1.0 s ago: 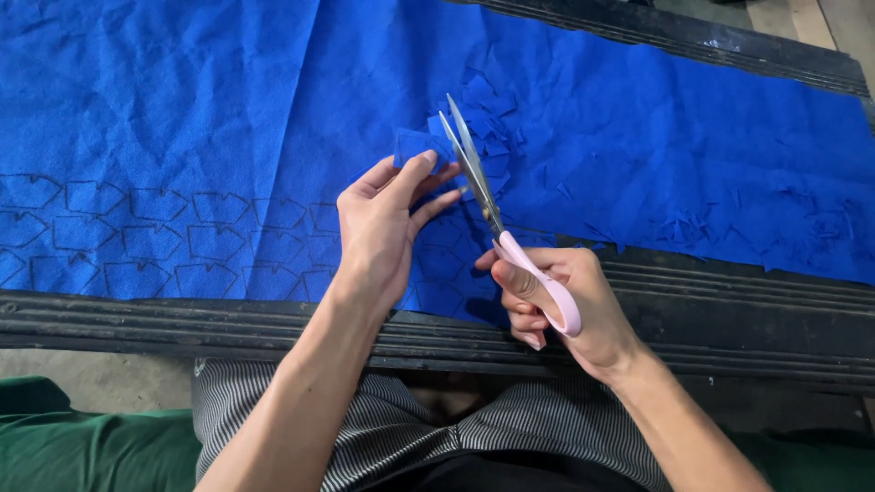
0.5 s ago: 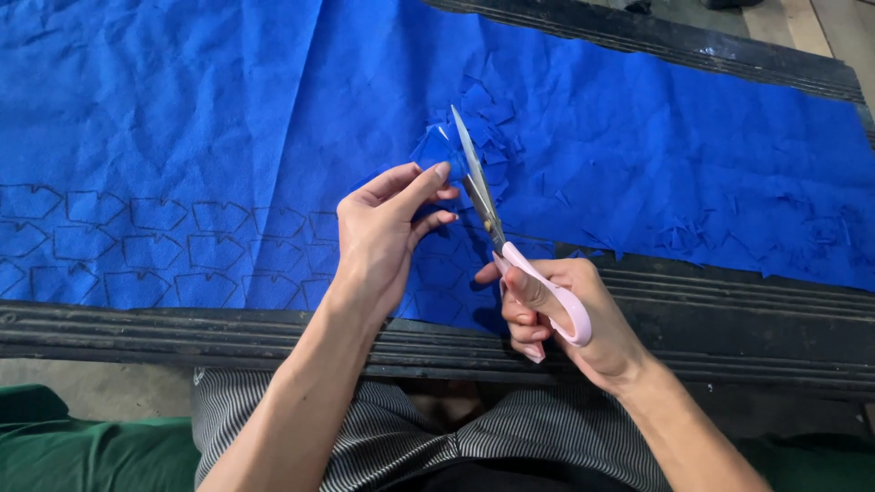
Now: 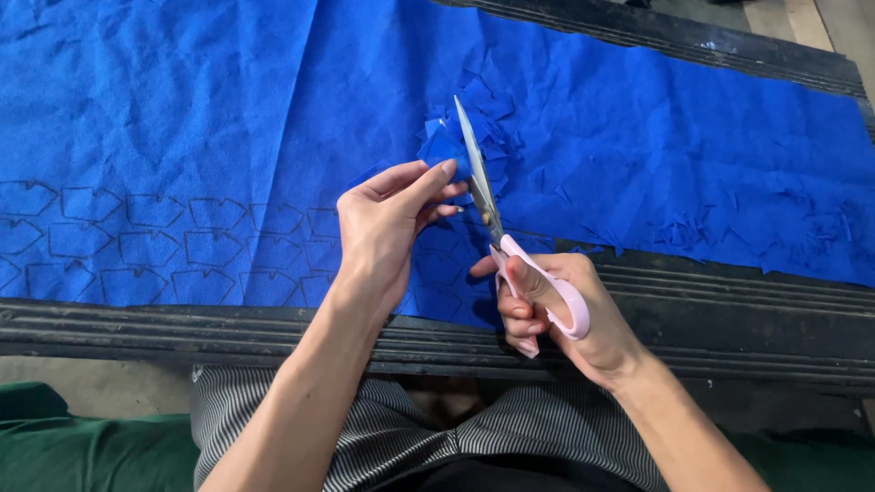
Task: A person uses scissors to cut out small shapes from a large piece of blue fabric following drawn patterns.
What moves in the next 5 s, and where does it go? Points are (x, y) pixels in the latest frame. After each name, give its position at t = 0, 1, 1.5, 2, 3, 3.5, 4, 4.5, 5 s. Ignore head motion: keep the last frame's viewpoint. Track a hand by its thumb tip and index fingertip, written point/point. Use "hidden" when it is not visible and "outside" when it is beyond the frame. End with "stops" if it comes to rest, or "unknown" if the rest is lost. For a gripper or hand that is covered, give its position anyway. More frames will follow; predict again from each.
right hand: (506, 253)/(476, 272) (508, 248)/(478, 269) (507, 249)/(478, 272) (505, 251)/(478, 273) (513, 239)/(480, 264) (512, 241)/(479, 264) (502, 245)/(511, 299) (499, 245)/(530, 307) (502, 247)/(530, 304)

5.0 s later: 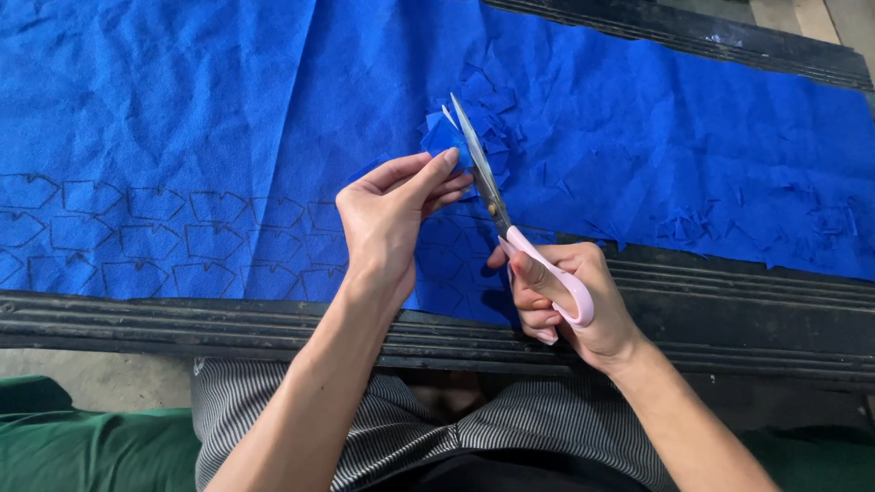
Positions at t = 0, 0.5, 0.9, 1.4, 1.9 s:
pink-handled scissors: (498, 215) (500, 215) (499, 212) (512, 203) (488, 211)
right hand: (503, 240)/(531, 299) (511, 245)/(507, 285) (502, 244)/(521, 296) (532, 230)/(495, 251) (504, 243)/(472, 262)

